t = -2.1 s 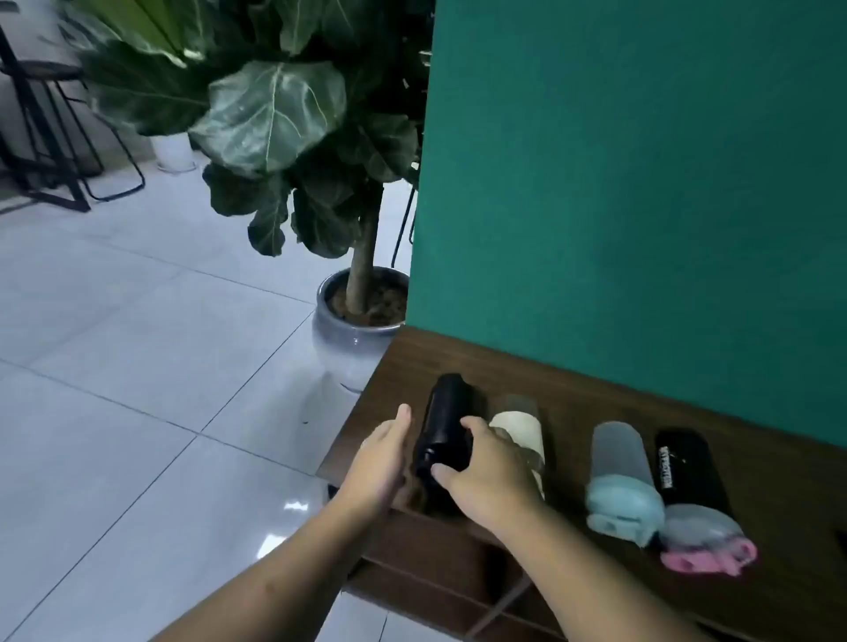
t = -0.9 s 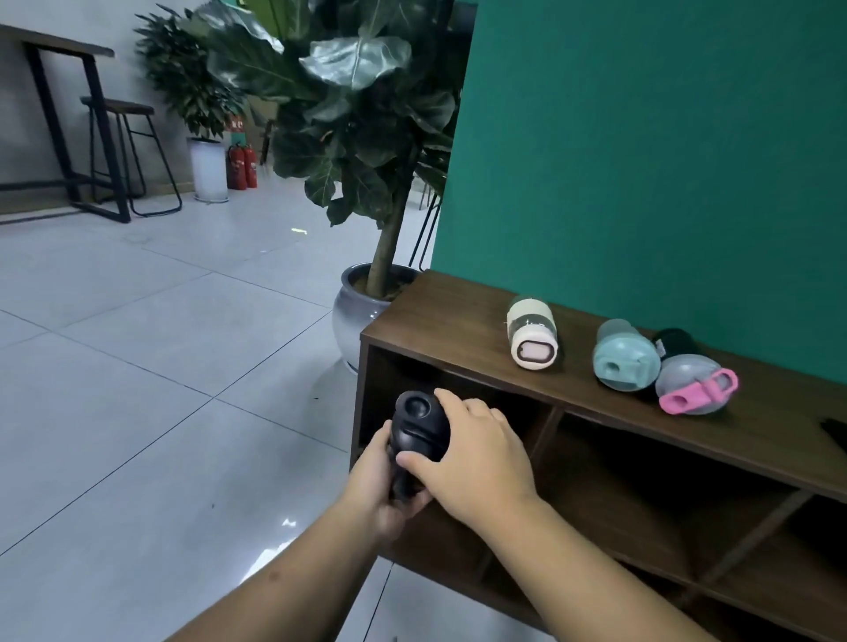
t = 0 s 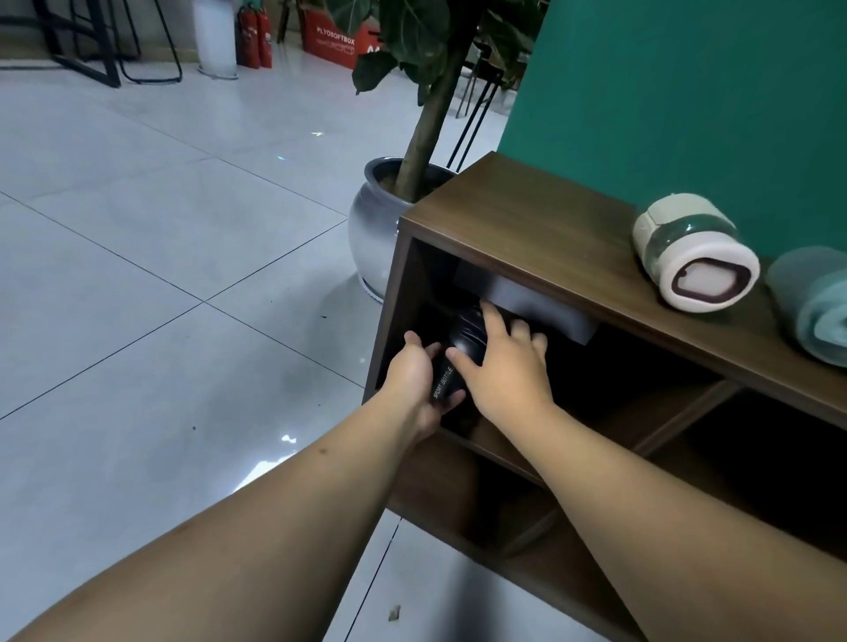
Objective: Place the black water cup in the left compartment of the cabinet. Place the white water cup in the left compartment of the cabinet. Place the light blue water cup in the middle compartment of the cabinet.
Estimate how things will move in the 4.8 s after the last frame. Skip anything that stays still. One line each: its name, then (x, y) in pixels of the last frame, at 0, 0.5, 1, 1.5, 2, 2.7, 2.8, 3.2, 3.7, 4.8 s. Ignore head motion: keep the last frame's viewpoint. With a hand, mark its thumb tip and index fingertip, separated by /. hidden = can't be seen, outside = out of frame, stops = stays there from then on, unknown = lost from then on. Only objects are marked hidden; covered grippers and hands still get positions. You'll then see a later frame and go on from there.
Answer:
glass bottle with white lid and sleeve: (691, 250) (691, 250) (673, 244) (687, 225) (564, 428) (534, 394) (535, 391) (537, 381) (546, 385) (546, 385)
light blue shaker bottle: (814, 302) (814, 302) (814, 302) (814, 302) (814, 302) (814, 302) (814, 302) (814, 302) (814, 302) outside
left hand: (414, 336)/(447, 346) (419, 333)/(447, 342) (597, 259)/(640, 300) (674, 156)/(667, 204) (557, 401)/(595, 432) (510, 387)/(529, 400) (511, 389)/(527, 397) (503, 385)/(522, 389) (702, 414)/(713, 424) outside
right hand: (452, 342)/(488, 296) (456, 326)/(494, 277) (656, 256)/(700, 192) (722, 241)/(740, 179) (593, 429)/(620, 336) (537, 387)/(537, 341) (538, 388)/(535, 337) (537, 378)/(536, 324) (824, 386)/(844, 337) outside

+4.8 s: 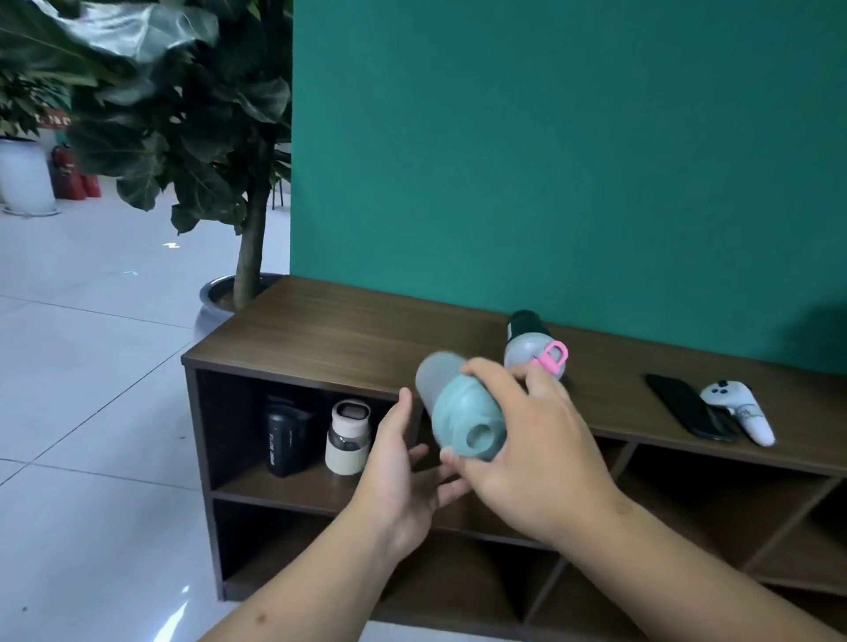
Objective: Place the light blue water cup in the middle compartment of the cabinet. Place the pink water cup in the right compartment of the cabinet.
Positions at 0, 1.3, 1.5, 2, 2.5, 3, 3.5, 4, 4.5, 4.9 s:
light blue shaker bottle: (457, 404) (449, 451) (449, 448) (455, 452) stops
dark shaker bottle with gray and pink lid: (532, 345) (532, 345) (532, 345) (532, 345) (523, 346) (547, 380) (531, 512) (516, 465) (519, 461) (517, 455)
left hand: (429, 398)/(445, 420) (442, 490)/(438, 465) (443, 486)/(444, 471) (502, 456)/(518, 457) (499, 366)/(511, 371) (514, 374)/(551, 395) (516, 493)/(542, 504) (496, 472)/(503, 469) (500, 471)/(517, 477) (501, 470)/(521, 474)
right hand: (437, 458)/(453, 370) (441, 448)/(457, 418) (442, 446)/(461, 417) (526, 407)/(520, 376) (523, 372)/(508, 321) (537, 417)/(550, 335) (515, 532)/(530, 459) (502, 466)/(524, 430) (507, 515)/(527, 472) (504, 506)/(528, 465)

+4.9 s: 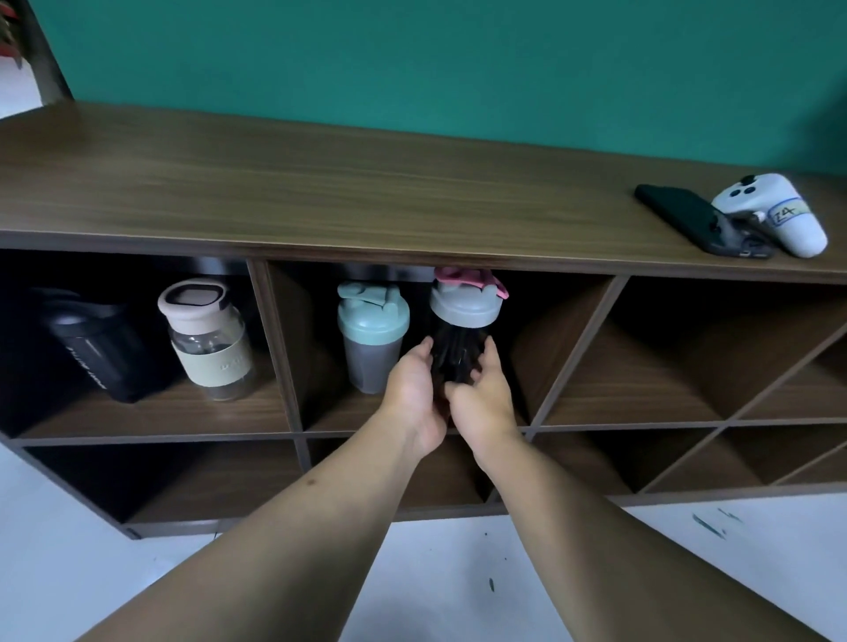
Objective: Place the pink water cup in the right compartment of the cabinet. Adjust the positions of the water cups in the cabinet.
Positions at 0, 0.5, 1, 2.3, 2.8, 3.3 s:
light blue shaker bottle: (372, 336) (371, 334) (372, 329) (346, 337) stops
left hand: (434, 349)/(461, 350) (367, 353)/(358, 353) (346, 342)/(368, 337) (162, 371)/(207, 373) (42, 366)/(88, 347) (64, 366)/(106, 355)
right hand: (444, 395)/(478, 339) (399, 396)/(413, 359) (377, 385)/(394, 341) (202, 408)/(218, 378) (91, 409)/(151, 352) (84, 406)/(128, 361)

